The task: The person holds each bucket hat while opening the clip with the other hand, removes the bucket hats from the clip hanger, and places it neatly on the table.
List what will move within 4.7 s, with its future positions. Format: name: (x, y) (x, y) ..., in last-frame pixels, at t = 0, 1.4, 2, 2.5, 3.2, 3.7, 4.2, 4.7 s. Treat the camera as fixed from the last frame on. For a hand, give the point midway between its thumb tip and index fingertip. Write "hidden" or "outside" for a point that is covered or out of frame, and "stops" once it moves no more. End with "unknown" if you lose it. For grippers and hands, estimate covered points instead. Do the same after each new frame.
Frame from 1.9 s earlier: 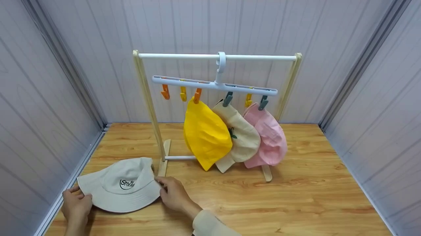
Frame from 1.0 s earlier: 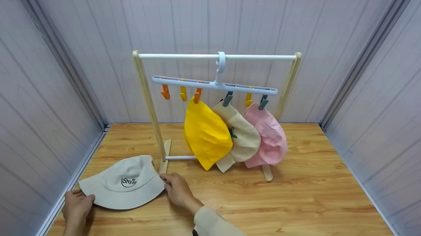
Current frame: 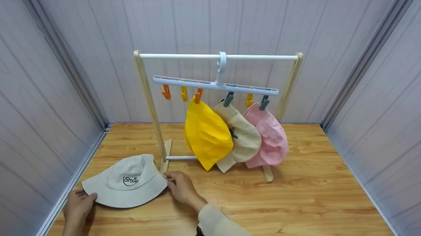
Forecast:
light grey Smile bucket hat: (126, 182) (111, 179) stops
left hand: (86, 191) (98, 163) (123, 147) (147, 134) (164, 126) (173, 117) (183, 112) (188, 107)
right hand: (164, 177) (195, 159) (207, 147) (215, 136) (220, 123) (220, 116) stops

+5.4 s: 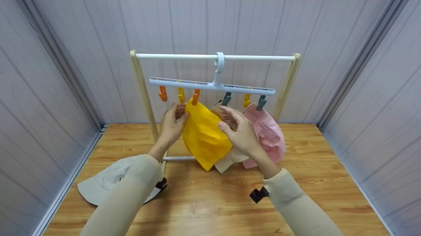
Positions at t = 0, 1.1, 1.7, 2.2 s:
right hand: (217, 114) (203, 99) (196, 94) (195, 91)

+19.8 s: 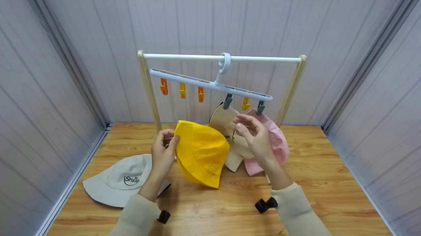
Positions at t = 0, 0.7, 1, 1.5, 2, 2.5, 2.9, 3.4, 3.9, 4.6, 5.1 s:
yellow bucket hat: (201, 153) (201, 153) (201, 154) (202, 155) (201, 157) (202, 158) (203, 158) (202, 160) (201, 163) (200, 167) (198, 169)
left hand: (175, 134) (173, 136) (173, 137) (173, 139) (171, 139) (170, 141) (169, 143) (166, 148) (162, 155) (161, 165) (159, 172)
right hand: (235, 119) (242, 143) (236, 152) (225, 162) (224, 165) (226, 165) (229, 164) (231, 163) (230, 162) (229, 160) (225, 158)

